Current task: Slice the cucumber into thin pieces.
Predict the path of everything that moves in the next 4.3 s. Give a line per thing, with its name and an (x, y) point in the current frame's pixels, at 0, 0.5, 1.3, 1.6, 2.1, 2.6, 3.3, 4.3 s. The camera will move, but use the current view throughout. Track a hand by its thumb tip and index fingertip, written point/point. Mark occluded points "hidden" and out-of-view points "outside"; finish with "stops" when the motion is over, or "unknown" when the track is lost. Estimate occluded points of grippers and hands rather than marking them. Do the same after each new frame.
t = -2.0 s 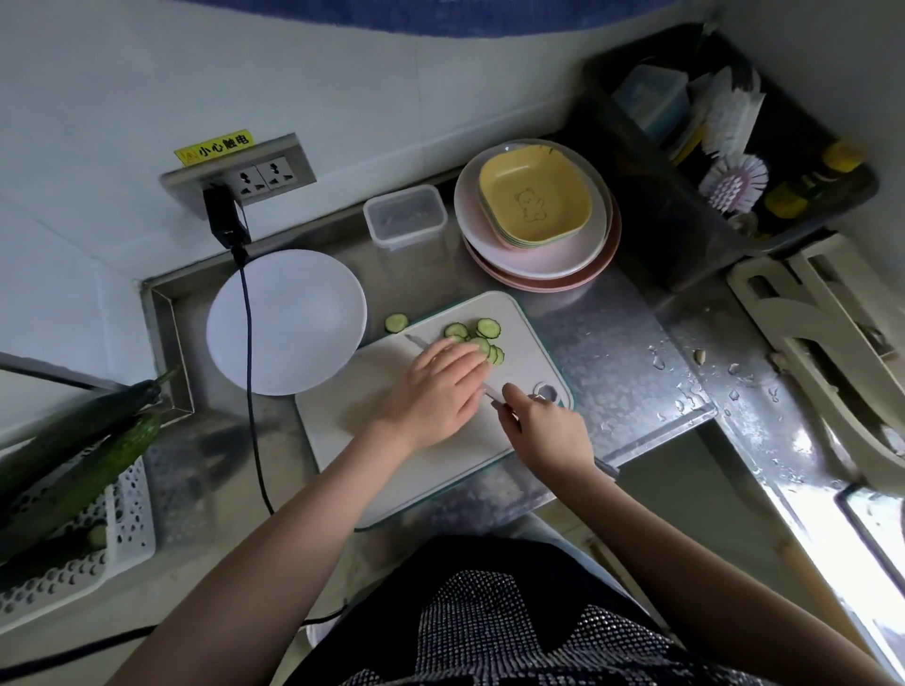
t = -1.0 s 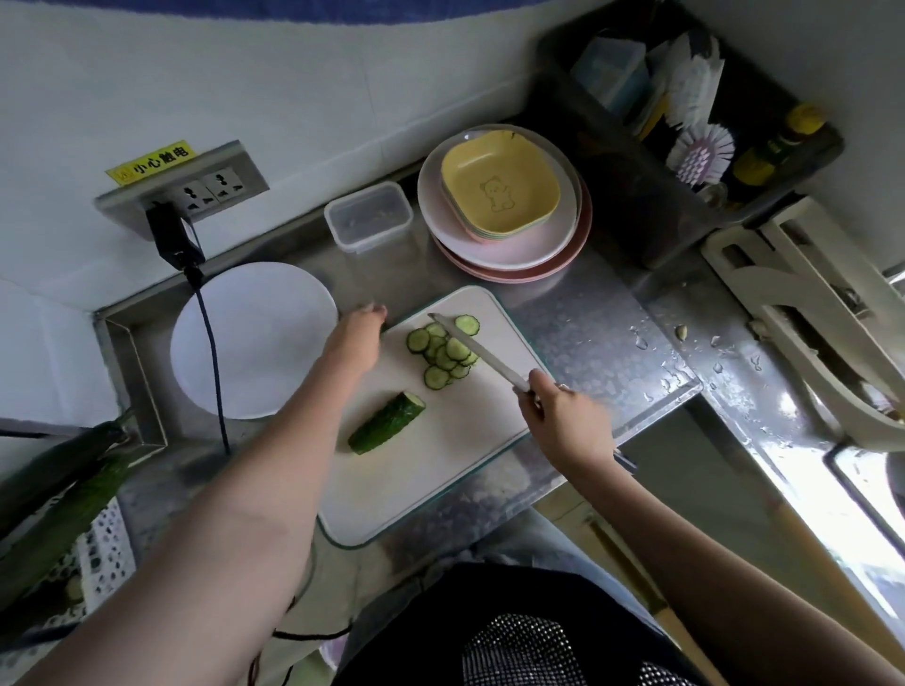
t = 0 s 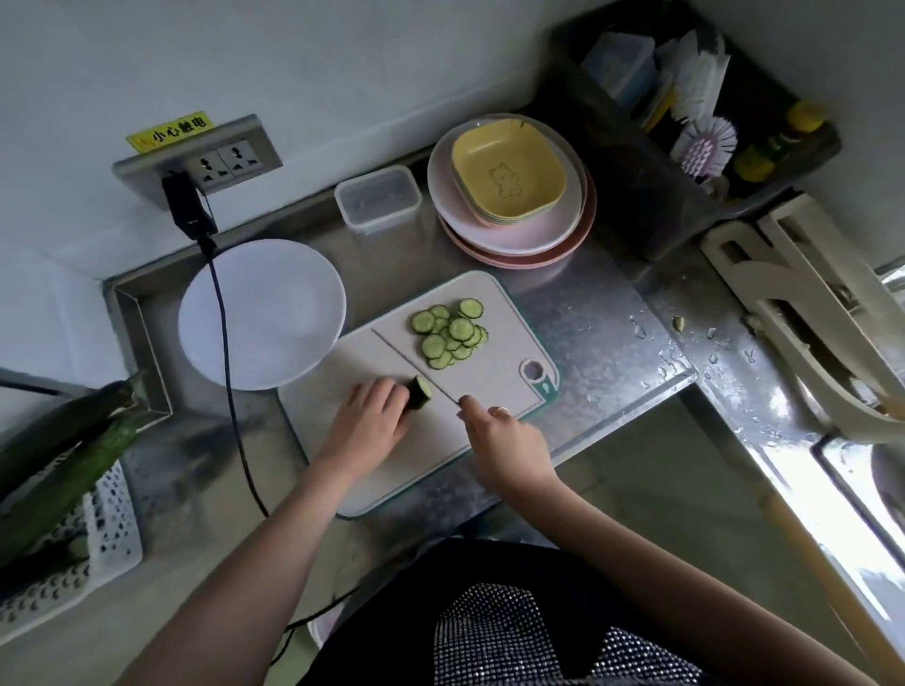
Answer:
steel kitchen knife: (444, 393) (437, 410) (433, 406) (433, 406) (441, 407) stops
right hand: (461, 414)/(466, 405) (482, 445)/(464, 422) (479, 449)/(458, 426) (479, 449)/(457, 427) (484, 448)/(465, 431) (469, 445)/(463, 435) (480, 443)/(464, 427) (463, 441)/(465, 438)

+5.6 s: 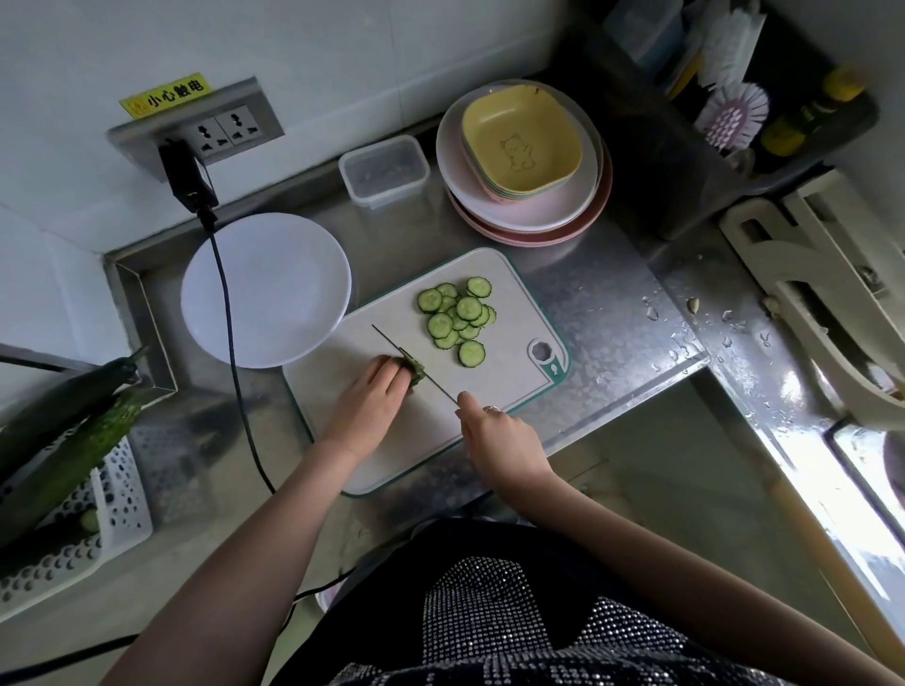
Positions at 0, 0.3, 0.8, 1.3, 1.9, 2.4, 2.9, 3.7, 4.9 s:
steel kitchen knife: (444, 392) (444, 393) (462, 372) (440, 391) (438, 389) (435, 387) (436, 391) (504, 340) (487, 375)
partly cut cucumber: (407, 372) (407, 372) (408, 375) (407, 372) (406, 376) (405, 376) (406, 377) (385, 389) hidden
left hand: (404, 384)/(402, 372) (405, 382)/(404, 371) (405, 386)/(404, 377) (405, 385)/(400, 376) (403, 380)/(396, 378) (397, 382)/(398, 374) (402, 383)/(397, 378) (463, 429)/(458, 395) (417, 345)/(413, 331)
right hand: (464, 415)/(469, 415) (458, 413)/(469, 416) (471, 397)/(480, 399) (451, 410)/(463, 410) (472, 416)/(466, 407) (457, 410)/(464, 410) (466, 417)/(466, 414) (513, 355)/(520, 373) (529, 418)/(516, 388)

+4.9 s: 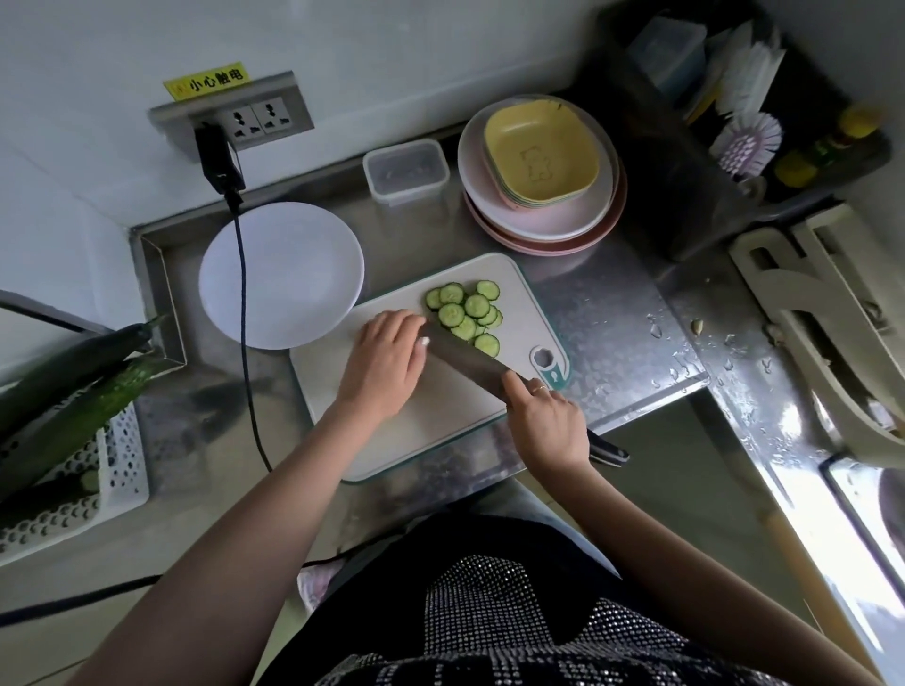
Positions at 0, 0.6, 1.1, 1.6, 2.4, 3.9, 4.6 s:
steel kitchen knife: (488, 375) (430, 390) (429, 390) (435, 386) (429, 394) (438, 388) (428, 397)
left hand: (422, 338)/(420, 325) (386, 391)/(400, 379) (387, 390)/(397, 382) (382, 395)/(405, 372) (378, 391)/(398, 378) (375, 405)/(394, 381) (369, 405)/(392, 384)
right hand: (525, 420)/(516, 390) (445, 411)/(451, 401) (453, 417)/(453, 416) (464, 415)/(461, 413) (456, 421)/(455, 418) (451, 413)/(464, 422) (458, 428)/(456, 425)

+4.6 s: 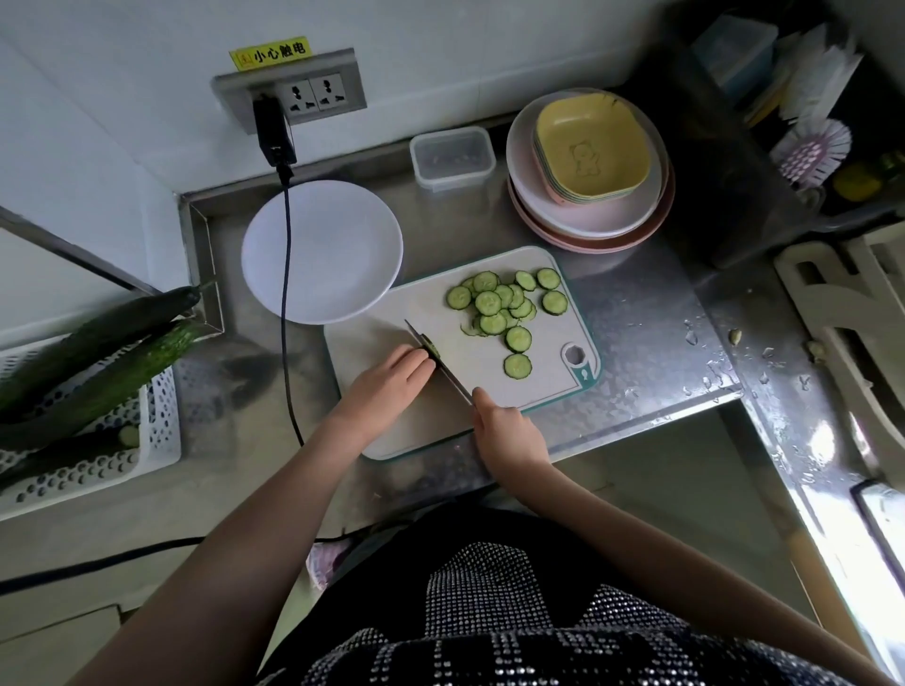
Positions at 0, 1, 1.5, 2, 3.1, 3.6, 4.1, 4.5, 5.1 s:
right hand: (485, 417)/(484, 413) (471, 407)/(481, 415) (482, 407)/(492, 417) (468, 407)/(480, 418) (464, 404)/(473, 412) (461, 396)/(471, 408) (467, 411)/(470, 415) (459, 400)/(471, 410) (465, 411)/(469, 415)

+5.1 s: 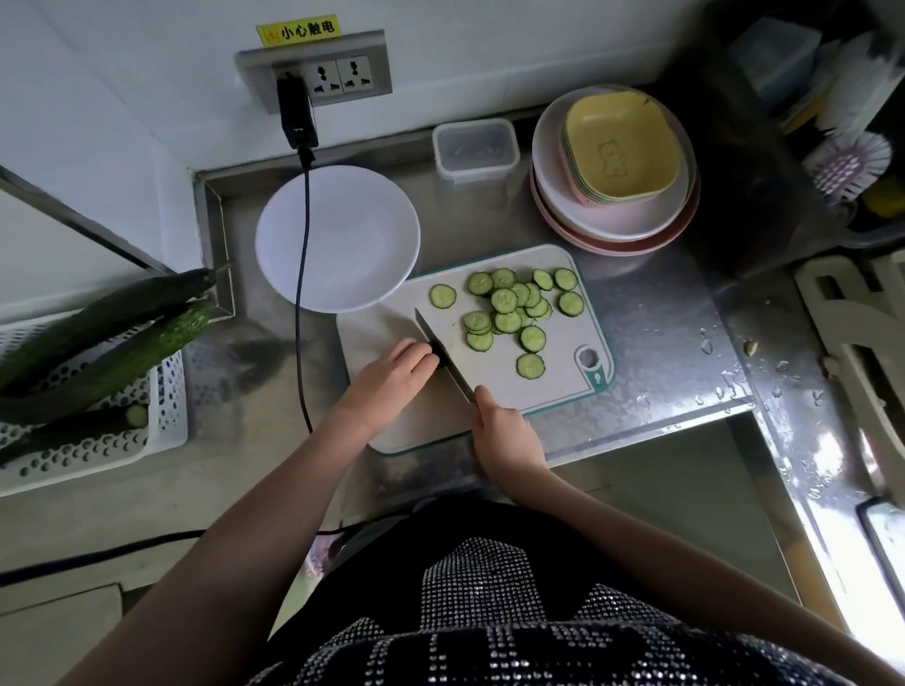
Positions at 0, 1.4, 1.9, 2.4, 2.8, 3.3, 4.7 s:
right hand: (477, 409)/(481, 414) (475, 398)/(481, 408) (470, 399)/(479, 411) (468, 395)/(477, 407) stops

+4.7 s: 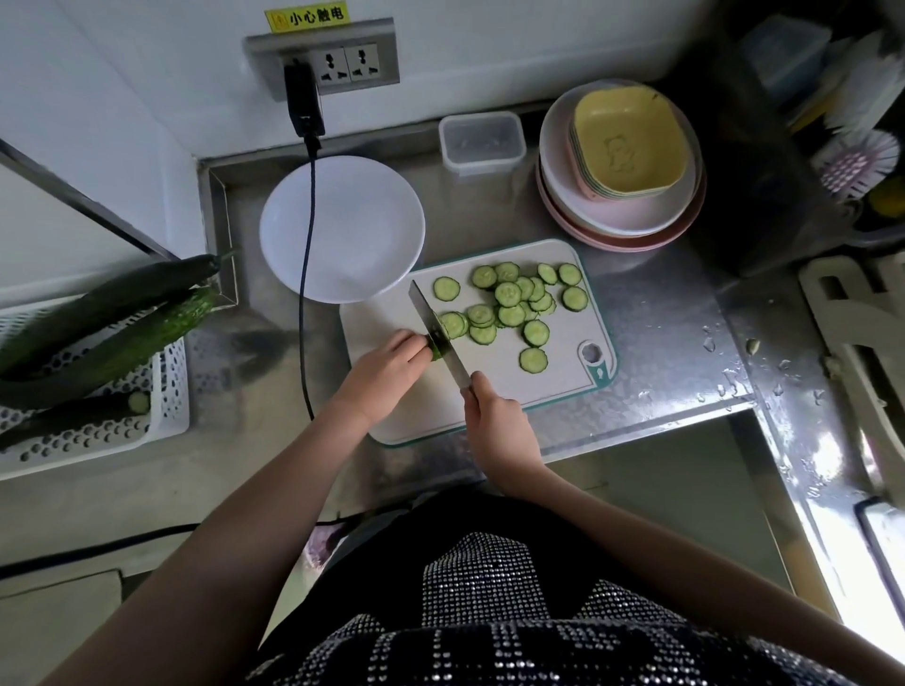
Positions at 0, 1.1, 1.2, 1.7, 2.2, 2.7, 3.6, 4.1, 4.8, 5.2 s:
left hand: (402, 374)/(418, 360) (396, 376)/(415, 360) (396, 376)/(415, 358) (391, 377)/(415, 358) (388, 384)/(412, 361) (385, 383)/(412, 364) (385, 383)/(410, 363) (386, 382)/(411, 362) (386, 379)/(411, 359) (392, 373)/(411, 357)

